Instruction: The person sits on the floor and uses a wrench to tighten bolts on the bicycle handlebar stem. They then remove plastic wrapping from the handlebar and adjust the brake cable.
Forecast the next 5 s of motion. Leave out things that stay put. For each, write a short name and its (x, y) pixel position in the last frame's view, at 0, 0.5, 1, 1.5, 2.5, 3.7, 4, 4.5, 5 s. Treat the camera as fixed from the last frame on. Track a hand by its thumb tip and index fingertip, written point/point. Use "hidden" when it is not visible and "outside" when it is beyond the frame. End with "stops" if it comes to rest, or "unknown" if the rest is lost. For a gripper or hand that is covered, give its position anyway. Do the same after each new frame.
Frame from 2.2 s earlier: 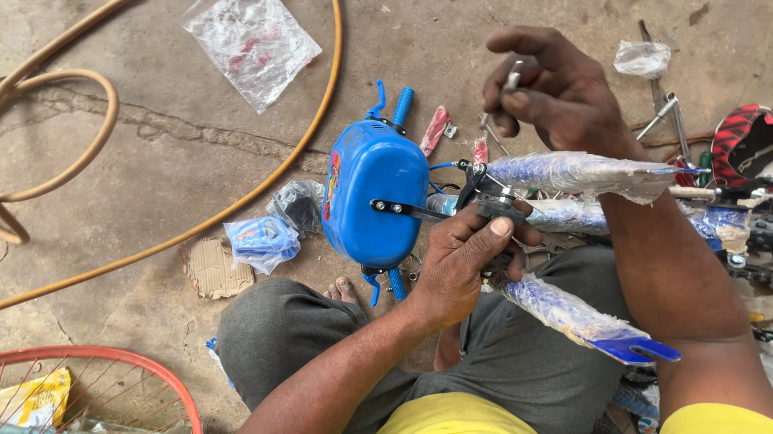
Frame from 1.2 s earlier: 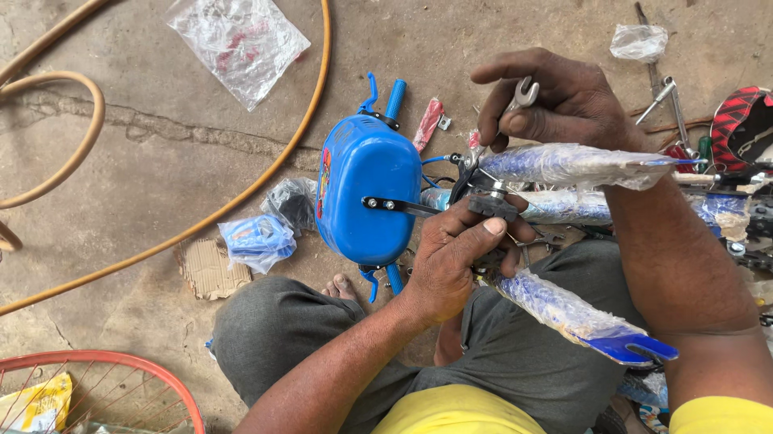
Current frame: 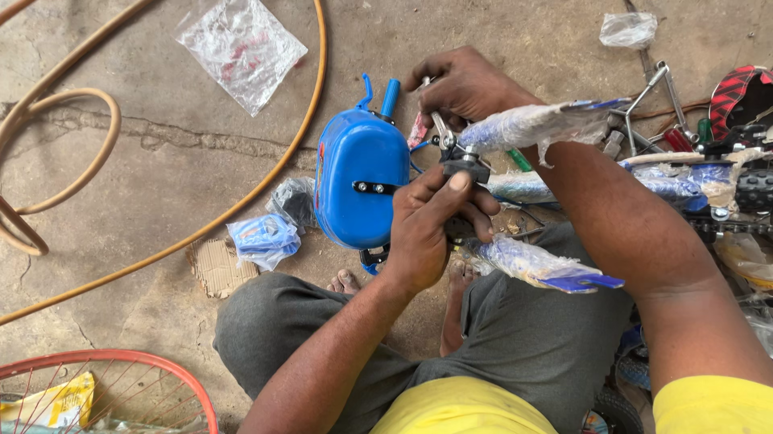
small silver open-ended wrench: (437, 118) (440, 133) (438, 116) (506, 64) (548, 103) hidden hidden (537, 194) (496, 189)
black brake caliper with pads: (459, 193) (469, 197) (468, 193) (470, 193) (442, 173) (401, 116) (410, 138) (454, 188) (463, 200)
blue plastic-wrapped child's bicycle with basket: (481, 195) (488, 193) (487, 192) (486, 192) (460, 185) (438, 153) (449, 167) (475, 188) (474, 195)
left hand: (457, 179)/(479, 180) (467, 192)/(494, 190) (463, 190)/(499, 181) (477, 194)/(500, 204) (452, 120)/(437, 88) (408, 127)/(400, 125) (416, 133)/(408, 144) (452, 166)/(438, 167) (463, 179)/(446, 179)
right hand: (424, 107)/(409, 89) (413, 119)/(403, 121) (409, 92)/(405, 89) (526, 59)/(512, 44) (556, 124)/(539, 116) (465, 121)/(452, 105) (473, 168)/(469, 155) (539, 196)/(546, 182) (541, 117)/(510, 120)

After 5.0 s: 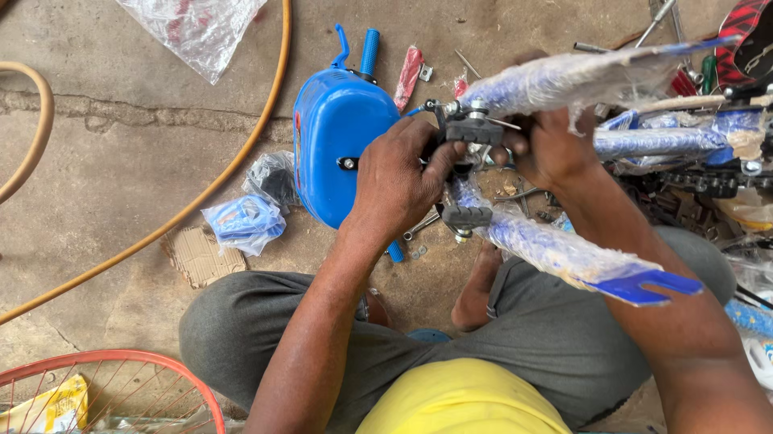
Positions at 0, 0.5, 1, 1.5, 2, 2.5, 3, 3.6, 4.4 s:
small silver open-ended wrench: (498, 154) (498, 113) (461, 184) (434, 234) stops
black brake caliper with pads: (461, 169) (436, 156) (408, 128) (382, 99) (406, 101) (434, 120) (444, 134) (438, 160) (436, 167)
blue plastic-wrapped child's bicycle with basket: (473, 163) (474, 161) (455, 158) (449, 143) (450, 145) (469, 166) (485, 156) (474, 156) (465, 163)
left hand: (462, 146)/(441, 147) (444, 132)/(437, 121) (424, 110)/(418, 111) (376, 101)/(360, 97) (409, 100)/(399, 108) (426, 84)/(399, 53) (409, 88)/(399, 54) (425, 127)/(422, 82) (440, 136)/(429, 87)
right hand: (546, 67)/(510, 73) (489, 97)/(481, 105) (445, 219)/(437, 216) (448, 144)/(449, 136) (442, 123)/(441, 109) (485, 118)/(478, 118) (479, 112)/(466, 113) (469, 137)/(462, 125) (483, 159)/(475, 144)

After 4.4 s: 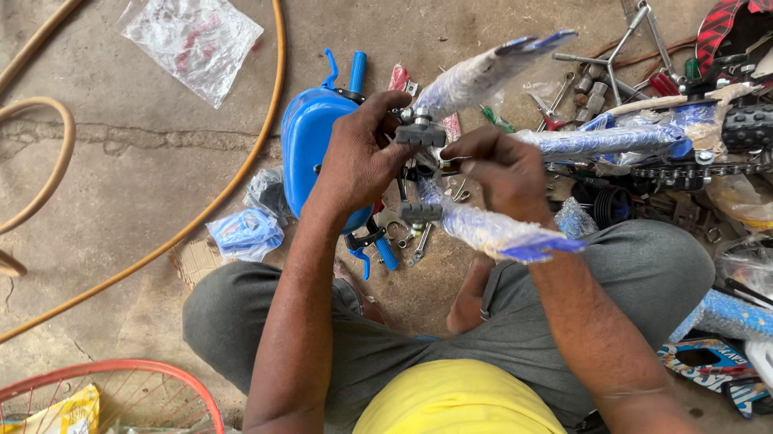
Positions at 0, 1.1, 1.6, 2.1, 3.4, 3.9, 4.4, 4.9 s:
black brake caliper with pads: (417, 172) (373, 143) (383, 146) (382, 150) (387, 133) (388, 118) (384, 143) (385, 138)
dark metal pliers: (531, 195) (531, 195) (531, 195) (531, 195) (531, 195) (529, 191) (527, 187) (503, 186)
left hand: (418, 143)/(406, 99) (387, 117)/(384, 95) (396, 119)/(381, 90) (407, 119)/(392, 89) (419, 119)/(388, 93) (414, 85)/(397, 79) (387, 114)/(371, 83) (401, 110)/(391, 91)
right hand: (465, 165)/(457, 151) (425, 141)/(417, 142) (437, 146)/(426, 145) (437, 148)/(428, 143) (414, 133)/(421, 126) (461, 177)/(459, 177) (507, 184)/(510, 187) (492, 193)/(489, 189)

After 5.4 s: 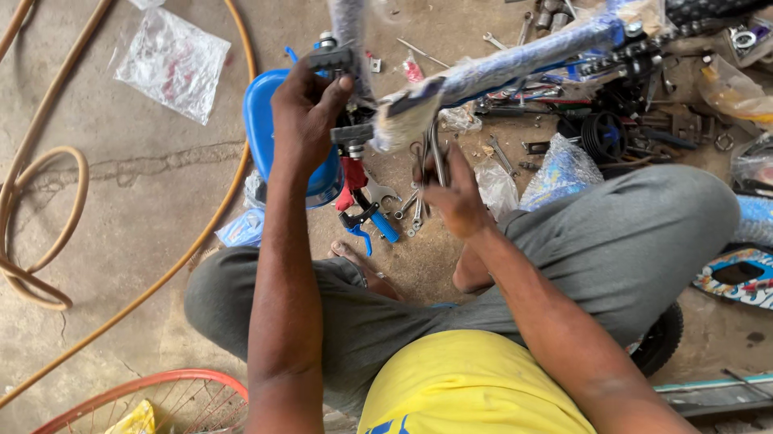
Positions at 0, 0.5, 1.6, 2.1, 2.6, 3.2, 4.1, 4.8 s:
black brake caliper with pads: (342, 99) (321, 109) (326, 94) (259, 66) (280, 93) (305, 92) (326, 97) (331, 97)
dark metal pliers: (432, 151) (398, 153) (421, 98) (419, 162) (345, 114) (343, 107) (407, 202) (407, 202)
left hand: (345, 81)/(337, 66) (332, 92)/(321, 84) (328, 85)/(318, 62) (294, 62)/(285, 35) (294, 78)/(289, 54) (314, 79)/(301, 87) (325, 51)/(311, 27) (362, 48)/(340, 29)
right hand: (421, 193)/(432, 168) (369, 166)/(378, 113) (398, 145)/(399, 127) (400, 184)/(412, 157) (354, 138)/(348, 131) (330, 105)/(327, 100) (311, 134)/(318, 129) (400, 126)/(409, 109)

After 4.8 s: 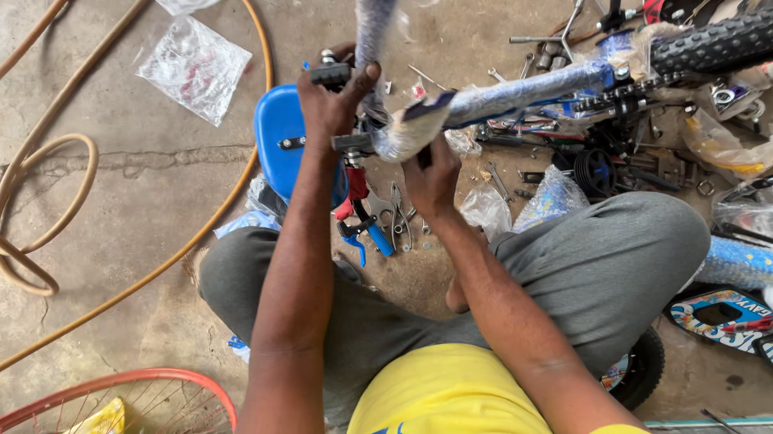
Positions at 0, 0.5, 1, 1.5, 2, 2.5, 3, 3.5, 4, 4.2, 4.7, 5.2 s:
black brake caliper with pads: (342, 110) (281, 110) (281, 129) (279, 141) (280, 138) (284, 141) (282, 144) (288, 146) (295, 141) (292, 147) (326, 98) (341, 49)
blue plastic-wrapped child's bicycle with basket: (377, 123) (357, 129) (353, 136) (350, 144) (348, 141) (355, 135) (350, 143) (346, 145) (345, 144) (343, 145) (363, 116) (397, 113)
scrap of clear plastic wrapping: hidden hidden hidden hidden hidden (347, 89) (342, 86) (340, 86) (344, 78) (370, 97) (395, 92) hidden
left hand: (376, 68)/(357, 49) (351, 73)/(333, 63) (354, 95)/(322, 73) (353, 95)/(322, 76) (359, 92)/(328, 70) (363, 93)/(320, 67) (366, 100)/(337, 83) (363, 102)/(338, 88) (363, 93)/(348, 83) (358, 93)/(341, 79) (381, 82)/(359, 71) (432, 151)/(437, 142)
right hand: (405, 143)/(415, 128) (368, 150)/(385, 104) (365, 157)/(380, 116) (367, 158)/(383, 116) (370, 156)/(377, 120) (360, 68)/(368, 82) (349, 79)/(357, 86) (346, 80)/(353, 90) (355, 74)/(359, 84) (376, 56)/(370, 59) (401, 102)/(399, 110) (484, 70)/(488, 107)

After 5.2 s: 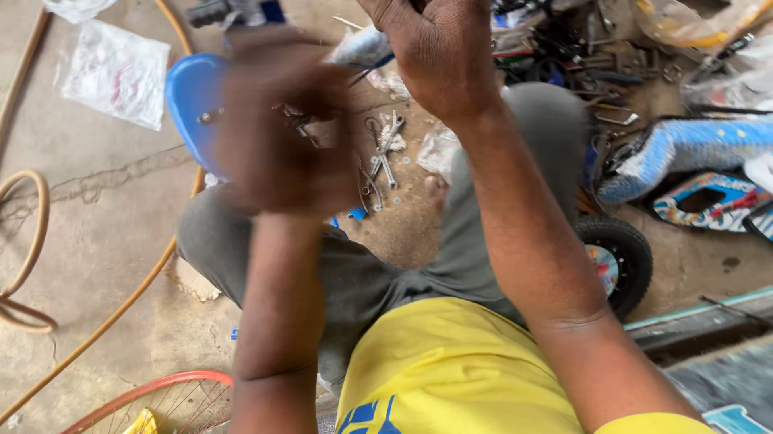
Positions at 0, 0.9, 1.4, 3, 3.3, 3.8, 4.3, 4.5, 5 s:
left hand: (326, 87)/(317, 73) (622, 116)/(628, 105) (531, 35)/(529, 29) (500, 13)/(504, 6) (489, 15)/(493, 5) (490, 72)/(496, 41) (517, 79)/(511, 65) (518, 62)/(513, 63) (498, 74)/(496, 73)
right hand: outside/(391, 32) (592, 140)/(591, 129) (562, 111)/(556, 113) (533, 43)/(524, 2) (544, 55)/(532, 16) (531, 65)/(533, 58) (510, 70)/(506, 59) (515, 44)/(507, 26) (504, 83)/(492, 80)

